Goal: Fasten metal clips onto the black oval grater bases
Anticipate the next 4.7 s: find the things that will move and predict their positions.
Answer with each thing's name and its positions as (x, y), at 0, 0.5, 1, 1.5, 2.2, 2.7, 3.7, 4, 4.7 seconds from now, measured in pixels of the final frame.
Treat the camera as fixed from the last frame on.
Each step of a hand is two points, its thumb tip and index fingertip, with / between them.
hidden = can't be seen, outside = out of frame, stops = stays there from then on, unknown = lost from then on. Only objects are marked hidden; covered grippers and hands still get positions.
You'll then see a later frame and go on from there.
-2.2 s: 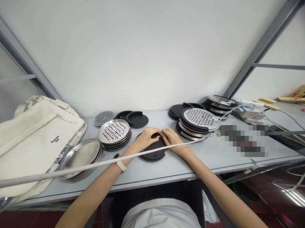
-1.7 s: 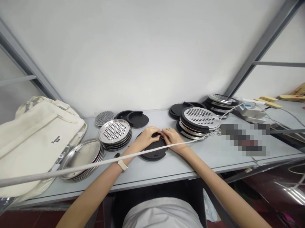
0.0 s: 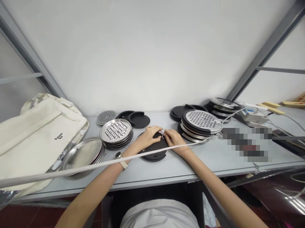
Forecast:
left hand: (161, 136)/(164, 132) (160, 135)/(163, 132) (157, 131)/(161, 132) (159, 133)/(155, 136) (161, 140)/(156, 143) (162, 139)/(163, 133) (162, 139)/(162, 135) (162, 139)/(162, 136) (161, 139)/(166, 131)

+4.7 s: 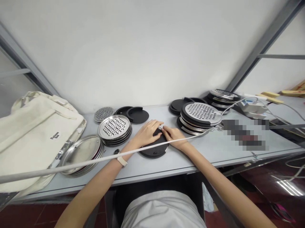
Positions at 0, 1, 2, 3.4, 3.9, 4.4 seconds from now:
left hand: (161, 133)/(165, 125) (161, 134)/(164, 131) (163, 135)/(165, 133) (161, 134)/(161, 130) (162, 134)/(163, 132) (162, 134)/(163, 133)

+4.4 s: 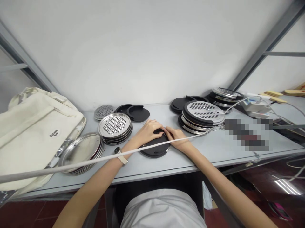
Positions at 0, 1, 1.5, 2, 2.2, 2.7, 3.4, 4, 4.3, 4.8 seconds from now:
left hand: (163, 133)/(164, 132) (164, 133)/(163, 133) (164, 133)/(164, 133) (163, 133)/(165, 132) (163, 133)/(166, 129) (160, 129)/(162, 125) (156, 130)/(154, 132) (157, 131)/(159, 125) stops
right hand: (165, 131)/(165, 136) (165, 131)/(162, 133) (165, 131)/(162, 133) (166, 131)/(164, 136) (166, 131)/(167, 137) (163, 130)/(167, 134) (161, 126)/(165, 131) stops

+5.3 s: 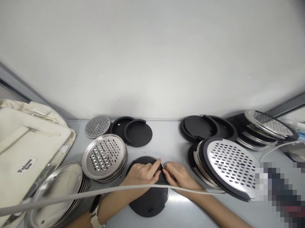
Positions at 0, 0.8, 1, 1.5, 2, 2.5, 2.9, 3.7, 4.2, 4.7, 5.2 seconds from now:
left hand: (157, 172)/(161, 162) (158, 173)/(160, 163) (158, 172)/(159, 163) (158, 172)/(160, 164) (159, 172)/(161, 165) (159, 173)/(162, 166) (156, 169)/(159, 161) (154, 167)/(159, 164) (156, 169)/(160, 164) (160, 172)/(164, 169) (160, 174)/(165, 171)

